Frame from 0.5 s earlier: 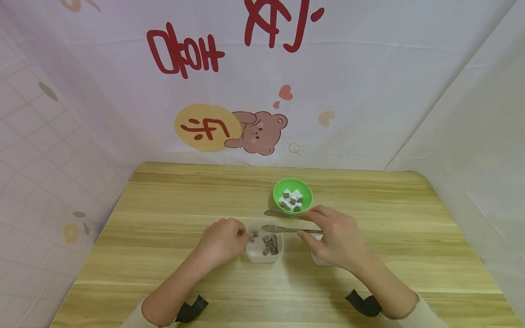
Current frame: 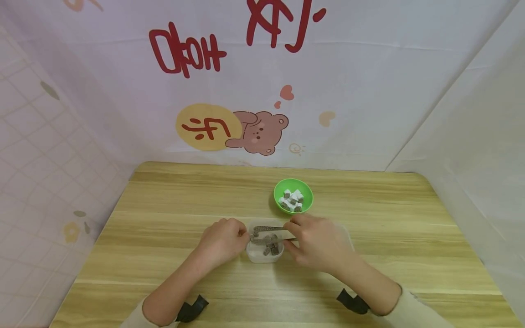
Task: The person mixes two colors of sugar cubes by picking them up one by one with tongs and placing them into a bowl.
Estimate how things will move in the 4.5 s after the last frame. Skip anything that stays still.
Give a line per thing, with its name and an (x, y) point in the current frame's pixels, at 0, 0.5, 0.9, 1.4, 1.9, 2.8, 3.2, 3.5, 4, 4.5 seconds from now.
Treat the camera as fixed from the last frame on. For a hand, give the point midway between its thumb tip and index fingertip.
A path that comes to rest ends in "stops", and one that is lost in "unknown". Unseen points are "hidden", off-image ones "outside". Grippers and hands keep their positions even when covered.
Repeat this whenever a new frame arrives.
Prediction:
metal tongs: (281, 234) (274, 236) (270, 239) (270, 239) (282, 232) (315, 199) (319, 193) (320, 193) (313, 202) (303, 213)
brown sugar cube: hidden hidden hidden hidden (256, 234) (290, 190) stops
right hand: (288, 238) (286, 242) (285, 244) (288, 244) (293, 235) (323, 206) (329, 199) (329, 199) (320, 207) (310, 217)

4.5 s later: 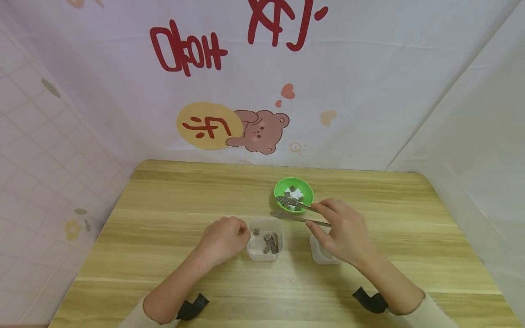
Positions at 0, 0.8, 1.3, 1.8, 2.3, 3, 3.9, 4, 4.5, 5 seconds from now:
metal tongs: (304, 212) (285, 230) (273, 234) (270, 236) (278, 231) (306, 207) (318, 193) (317, 193) (305, 201) (287, 221)
brown sugar cube: (256, 231) (256, 231) (256, 231) (256, 233) (257, 230) (280, 200) (287, 199) stops
right hand: (311, 216) (292, 233) (288, 241) (288, 241) (287, 237) (314, 215) (329, 198) (326, 198) (313, 204) (298, 217)

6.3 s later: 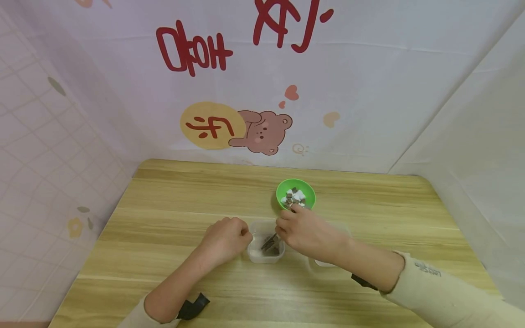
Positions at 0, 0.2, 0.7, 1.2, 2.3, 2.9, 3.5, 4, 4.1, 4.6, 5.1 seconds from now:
metal tongs: (274, 239) (277, 236) (290, 224) (314, 197) (319, 196) (302, 209) (284, 226) (278, 230) (277, 231) (275, 232) (283, 226)
brown sugar cube: (264, 247) (263, 247) (268, 233) (288, 198) hidden hidden hidden hidden hidden hidden hidden
right hand: (289, 230) (289, 228) (302, 219) (326, 198) (332, 200) (312, 211) (295, 219) (291, 223) (291, 223) (289, 225) (295, 222)

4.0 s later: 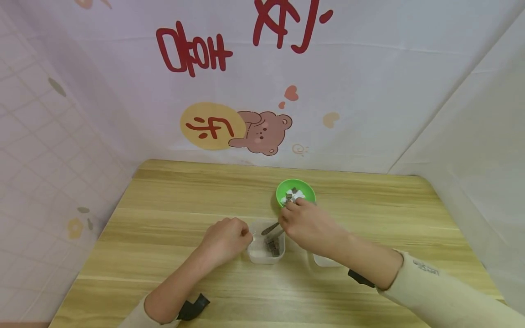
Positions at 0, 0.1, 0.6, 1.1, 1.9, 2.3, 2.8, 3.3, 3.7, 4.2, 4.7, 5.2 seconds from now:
metal tongs: (278, 231) (277, 231) (275, 232) (283, 227) (317, 191) (328, 189) (326, 191) (318, 197) (311, 208) (293, 229) (281, 236) (274, 239)
brown sugar cube: hidden hidden hidden (265, 234) (293, 191) (302, 199) stops
right hand: (291, 223) (291, 224) (289, 225) (295, 222) (330, 196) (339, 196) (338, 197) (329, 202) (318, 210) (301, 229) (299, 237) (296, 240)

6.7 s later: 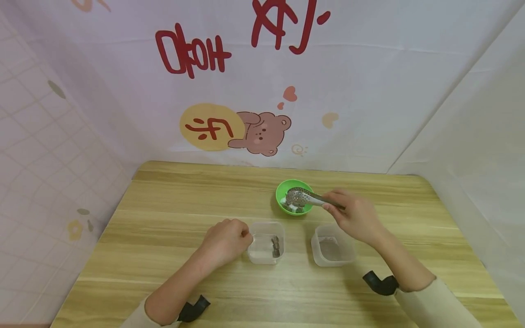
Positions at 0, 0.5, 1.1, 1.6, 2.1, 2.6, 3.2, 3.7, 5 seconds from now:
metal tongs: (314, 199) (321, 194) (322, 192) (318, 196) (307, 205) (288, 224) (275, 238) (269, 245) (281, 231)
brown sugar cube: (276, 253) (276, 253) (276, 253) (276, 253) (276, 253) (276, 253) hidden hidden (263, 239)
right hand: (324, 205) (329, 199) (331, 198) (328, 199) (315, 207) (298, 221) (289, 231) (284, 237) (292, 229)

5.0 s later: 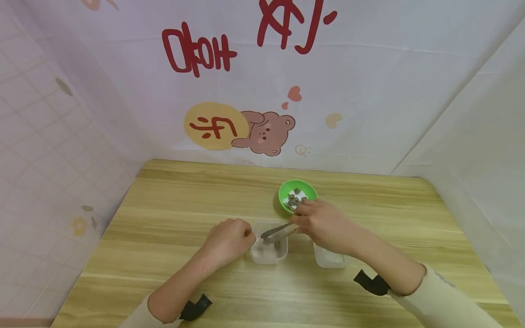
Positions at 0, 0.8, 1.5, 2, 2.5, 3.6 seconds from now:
metal tongs: (284, 231) (317, 196) (328, 191) (327, 193) (316, 204) (287, 231)
brown sugar cube: (266, 239) (294, 195) (294, 195) hidden hidden hidden
right hand: (295, 229) (327, 202) (337, 197) (335, 198) (325, 208) (301, 229)

